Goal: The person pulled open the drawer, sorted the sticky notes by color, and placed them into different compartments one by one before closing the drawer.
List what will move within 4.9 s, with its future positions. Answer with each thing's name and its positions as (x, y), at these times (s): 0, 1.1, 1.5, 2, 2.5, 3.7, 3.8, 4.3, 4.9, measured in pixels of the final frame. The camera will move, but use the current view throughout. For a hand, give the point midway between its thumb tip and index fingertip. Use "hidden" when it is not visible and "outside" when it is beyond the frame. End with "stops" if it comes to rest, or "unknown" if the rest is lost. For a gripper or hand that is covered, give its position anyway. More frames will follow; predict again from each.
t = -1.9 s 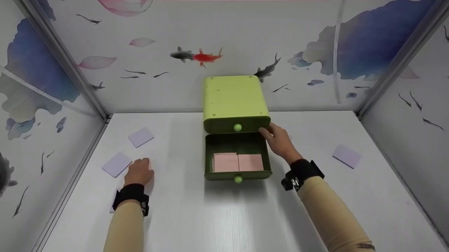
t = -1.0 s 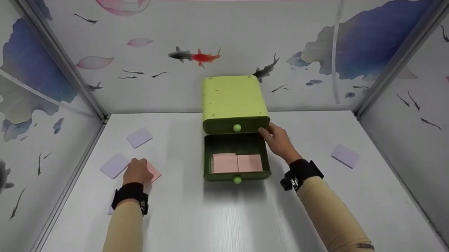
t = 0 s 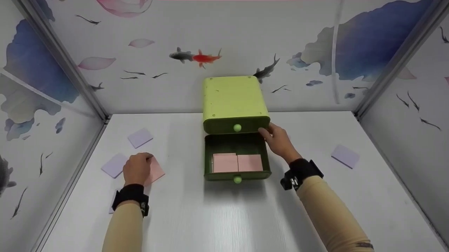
pink sticky note pad: (154, 170) (173, 155) (188, 151) (215, 152) (226, 158) (229, 163) (229, 163) (229, 163) (225, 162)
left hand: (157, 158) (177, 147) (194, 143) (219, 145) (233, 149) (237, 154) (237, 155) (237, 154) (226, 130)

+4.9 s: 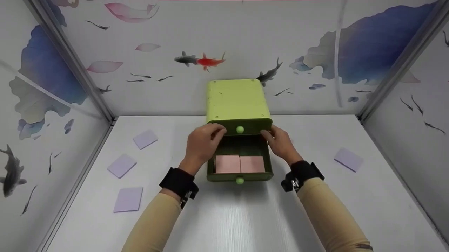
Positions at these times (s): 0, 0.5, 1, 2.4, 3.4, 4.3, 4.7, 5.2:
green middle drawer: (240, 161) (240, 161) (240, 161) (240, 160) (239, 145) (239, 141) stops
left hand: (228, 132) (210, 115) (212, 118) (212, 116) (214, 116) (214, 116) (213, 125) (216, 126)
right hand: (263, 130) (263, 129) (273, 140) (242, 185) (239, 153) (239, 153) (244, 160) (241, 159)

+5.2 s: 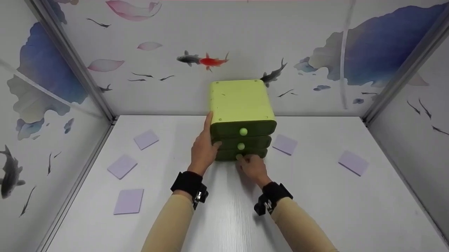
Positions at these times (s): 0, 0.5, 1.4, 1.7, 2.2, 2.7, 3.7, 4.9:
green bottom drawer: (239, 155) (239, 156) (240, 158) (240, 159) (241, 162) (241, 166) (243, 174) (243, 173)
right hand: (244, 162) (245, 162) (245, 166) (246, 169) (246, 175) (245, 183) (249, 198) (288, 190)

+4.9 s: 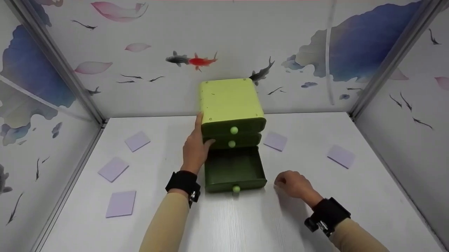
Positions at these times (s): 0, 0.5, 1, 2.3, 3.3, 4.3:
purple sticky note pad: (275, 141) (275, 141) (275, 141) (275, 149) (281, 158) (286, 161)
right hand: (279, 185) (287, 153) (277, 146) (278, 154) (284, 160) (293, 151)

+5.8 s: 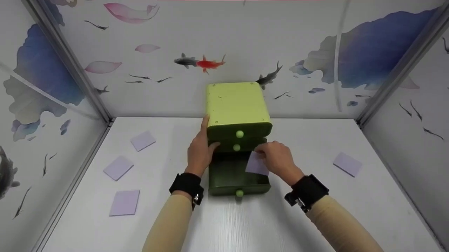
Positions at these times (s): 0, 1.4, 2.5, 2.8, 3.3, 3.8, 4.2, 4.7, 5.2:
purple sticky note pad: (257, 163) (249, 174) stops
purple sticky note pad: (347, 165) (347, 165) (347, 165) (347, 165) (347, 165) (347, 165) (345, 163) (335, 165) (326, 170)
right hand: (260, 154) (250, 165) (263, 161) (276, 160) (290, 166) (324, 165) (329, 171) (327, 168) (326, 169)

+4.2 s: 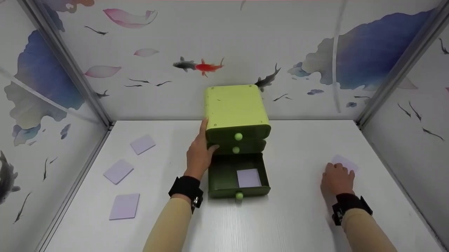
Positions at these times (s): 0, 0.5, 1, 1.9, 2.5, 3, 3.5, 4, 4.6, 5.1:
purple sticky note pad: (344, 165) (334, 166) (326, 171) (315, 174) (291, 162) (269, 160) (250, 172) (247, 176) (244, 178) (246, 181)
right hand: (329, 173) (327, 169) (325, 170) (319, 166) (293, 152) (271, 151) (251, 161) (246, 172) stops

